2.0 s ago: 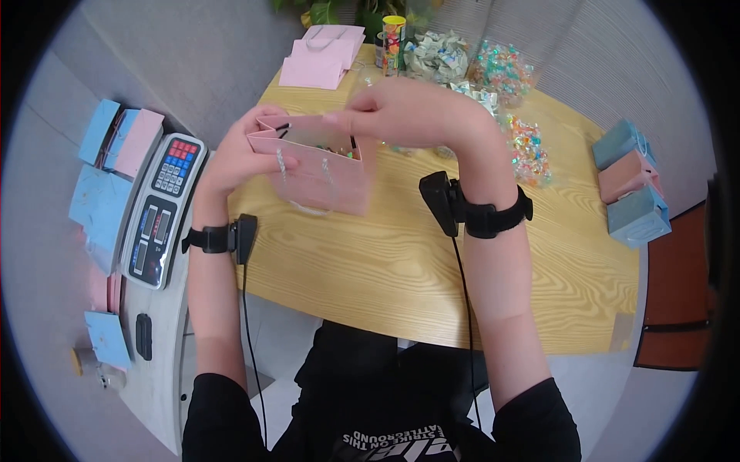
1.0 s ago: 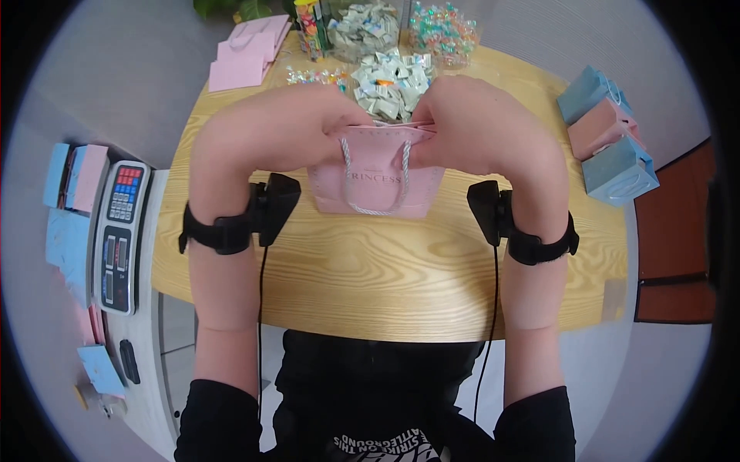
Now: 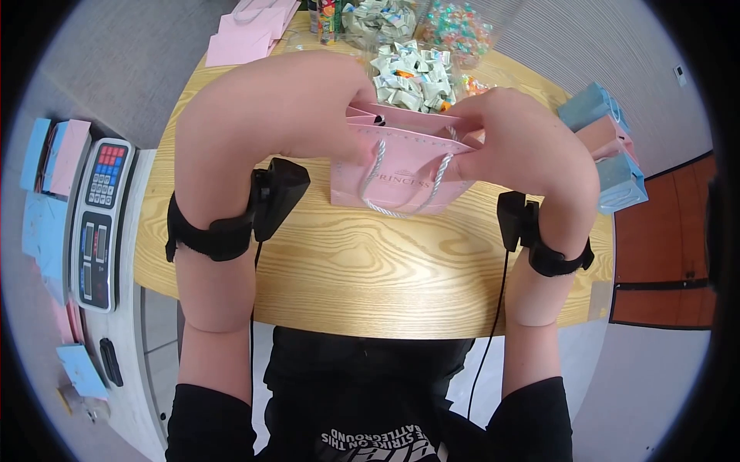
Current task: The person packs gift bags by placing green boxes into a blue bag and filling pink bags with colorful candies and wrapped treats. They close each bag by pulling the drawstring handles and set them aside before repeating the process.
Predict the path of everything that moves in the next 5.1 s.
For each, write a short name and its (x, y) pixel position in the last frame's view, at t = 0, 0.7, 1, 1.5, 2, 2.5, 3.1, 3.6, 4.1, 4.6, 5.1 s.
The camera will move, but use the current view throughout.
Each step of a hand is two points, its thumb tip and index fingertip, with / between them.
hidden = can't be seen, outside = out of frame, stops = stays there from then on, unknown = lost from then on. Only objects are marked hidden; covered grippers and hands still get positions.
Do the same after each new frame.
pink gift bag with rope handles: (399, 164) (402, 164) (403, 168) (412, 164) (506, 186) (611, 233) (629, 237) (609, 222) (618, 224) (619, 218) (619, 218)
left hand: (355, 137)/(339, 117) (387, 144)/(386, 112) (409, 135)/(420, 99) (511, 27)/outside (487, 183)/(511, 117) (633, 215)/(635, 203) (625, 229)/(641, 202) (551, 224)/(554, 205) (480, 250)/(497, 220) (393, 212)/(401, 185) (383, 215)/(386, 188)
right hand: (458, 156)/(459, 130) (438, 104)/(448, 99) (435, 110)/(432, 76) (494, 67)/(473, 48) (627, 97)/(611, 68) (691, 206)/(688, 174) (668, 226)/(668, 209) (626, 231)/(629, 206) (649, 252)/(648, 214) (442, 192)/(446, 168) (407, 200)/(404, 170)

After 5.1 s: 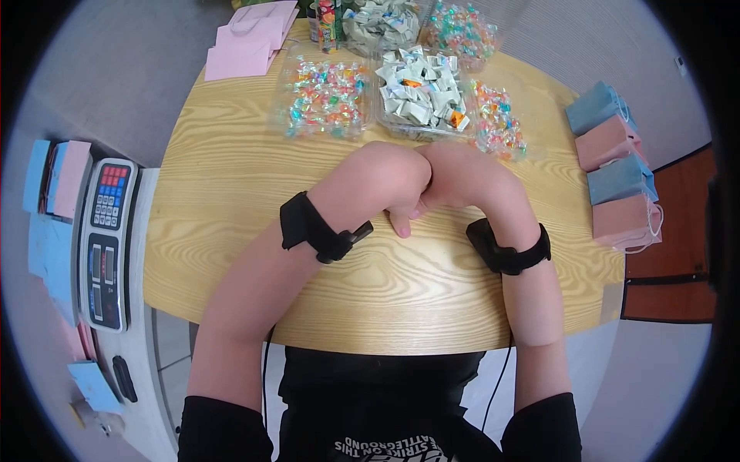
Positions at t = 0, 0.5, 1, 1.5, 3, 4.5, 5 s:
pink gift bag with rope handles: (251, 37) (251, 37) (255, 38) (263, 43) outside (372, 9) (390, 40)
left hand: (395, 233)/(397, 203) (398, 207)/(388, 195) (221, 30)/(205, 26) (237, 65)/(210, 48) outside outside outside/(379, 4)
right hand: (419, 217)/(415, 184) (401, 198)/(405, 178) (270, 27)/(267, 17) (271, 22)/(275, 19) (389, 50)/(380, 20) (481, 7)/outside (382, 46)/(380, 14)

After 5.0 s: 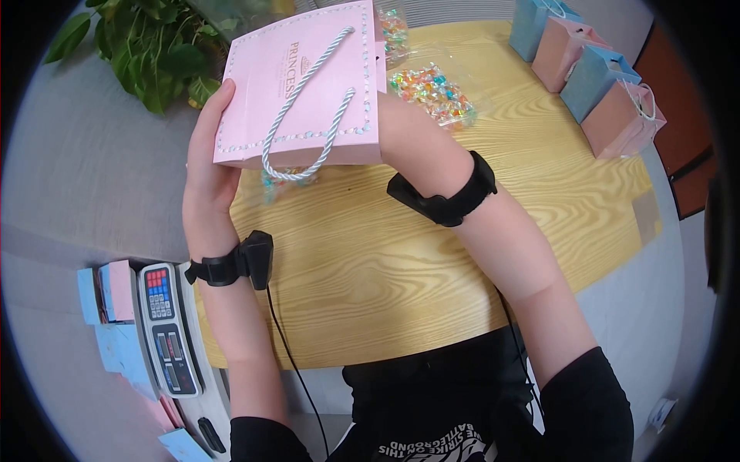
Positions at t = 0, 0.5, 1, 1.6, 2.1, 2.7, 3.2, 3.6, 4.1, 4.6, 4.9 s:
pink gift bag with rope handles: (301, 88) (267, 131) (263, 212) (272, 228) (293, 227) stops
left hand: (223, 86)/(255, 82) (200, 109)/(242, 95) (192, 228)/(225, 204) (209, 259)/(226, 228) (232, 255)/(250, 217) stops
right hand: (272, 114)/(257, 91) (244, 195)/(217, 167) (242, 242)/(230, 222) (330, 117)/(325, 95) (328, 142)/(321, 106) (340, 129)/(337, 116) (340, 102)/(328, 94) (334, 99)/(329, 88) (323, 130)/(318, 108) (335, 90)/(334, 85) (350, 105)/(342, 91)

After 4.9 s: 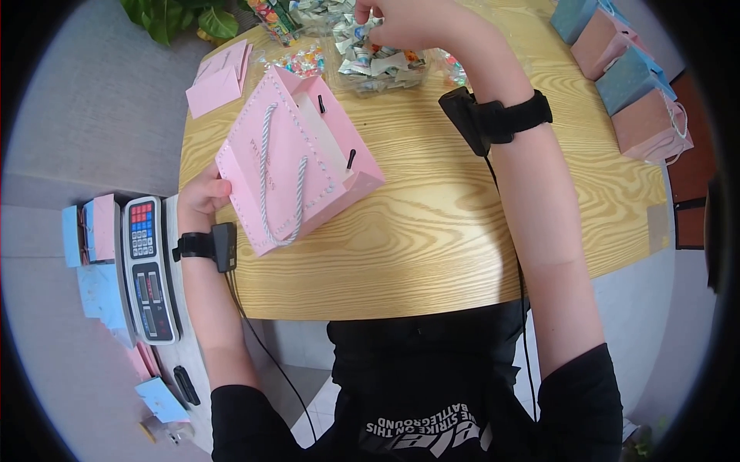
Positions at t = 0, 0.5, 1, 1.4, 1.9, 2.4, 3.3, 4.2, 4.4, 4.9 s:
handful of white wrapped treats: hidden hidden (360, 46) (358, 34) (349, 16) (303, 74) hidden hidden hidden hidden
right hand: (383, 30)/(374, 17) (367, 65)/(367, 46) (372, 61)/(359, 43) (360, 44)/(348, 28) (355, 25)/(346, 15) (341, 86)/(299, 83) (236, 181)/(225, 167) (323, 175)/(299, 168) (301, 200)/(273, 189) (369, 45)/(369, 4)

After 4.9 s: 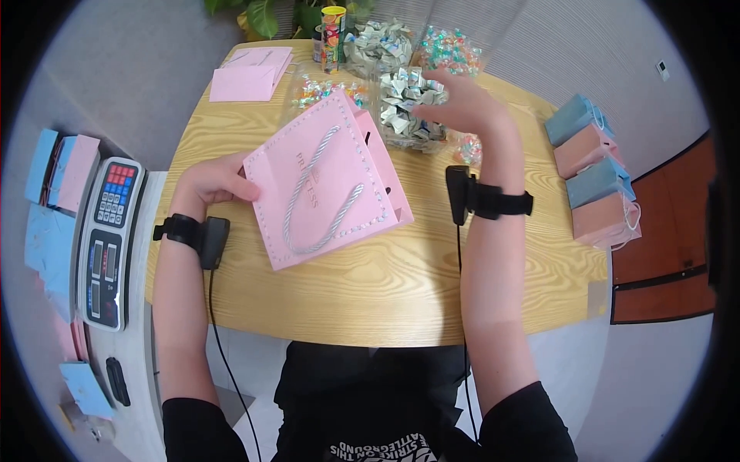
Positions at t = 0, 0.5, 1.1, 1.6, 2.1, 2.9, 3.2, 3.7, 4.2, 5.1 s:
pink gift bag with rope handles: (324, 179) (318, 179) (312, 181) (316, 180) (315, 180) (316, 177) (315, 174) (313, 176) (311, 177) (299, 176)
handful of white wrapped treats: hidden hidden (399, 101) (405, 96) (428, 76) (427, 63) (405, 78) (379, 111) (383, 142) hidden
left hand: (254, 193)/(284, 162) (249, 197)/(278, 160) (246, 194)/(271, 160) (248, 193)/(276, 159) (247, 195)/(273, 159) (251, 194)/(275, 160) (246, 190)/(274, 159) (243, 188)/(273, 156) (247, 188)/(273, 156) (245, 174)/(257, 150)
right hand: (415, 108)/(425, 72) (394, 127)/(396, 84) (402, 128)/(396, 91) (408, 108)/(402, 92) (422, 86)/(417, 77) (425, 65)/(420, 65) (408, 90)/(393, 87) (381, 127)/(357, 121) (403, 159)/(382, 146) (330, 183)/(317, 170)

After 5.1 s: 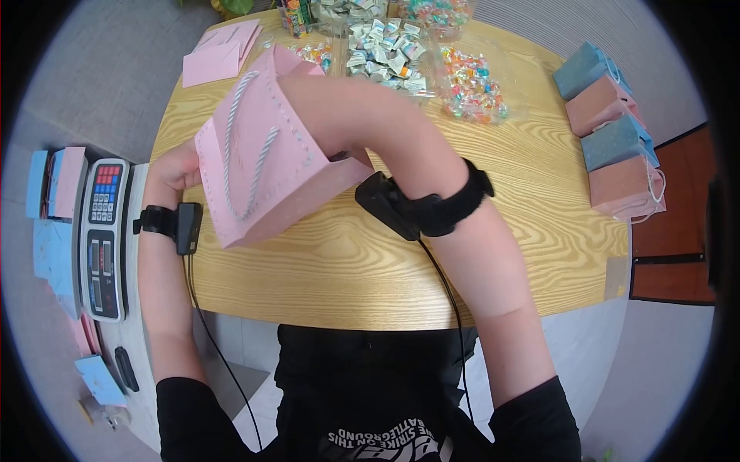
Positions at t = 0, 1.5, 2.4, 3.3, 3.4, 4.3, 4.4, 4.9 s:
handful of white wrapped treats: hidden hidden (371, 58) (364, 36) (324, 62) hidden hidden hidden
left hand: (209, 155)/(229, 128) (190, 172)/(228, 133) stops
right hand: (280, 153)/(268, 140) (358, 148)/(345, 132) (367, 74)/(367, 44) (361, 40)/(348, 31) (319, 68)/(308, 60) (344, 37)/(324, 28) (371, 32)/(359, 19) (376, 86)/(370, 44)

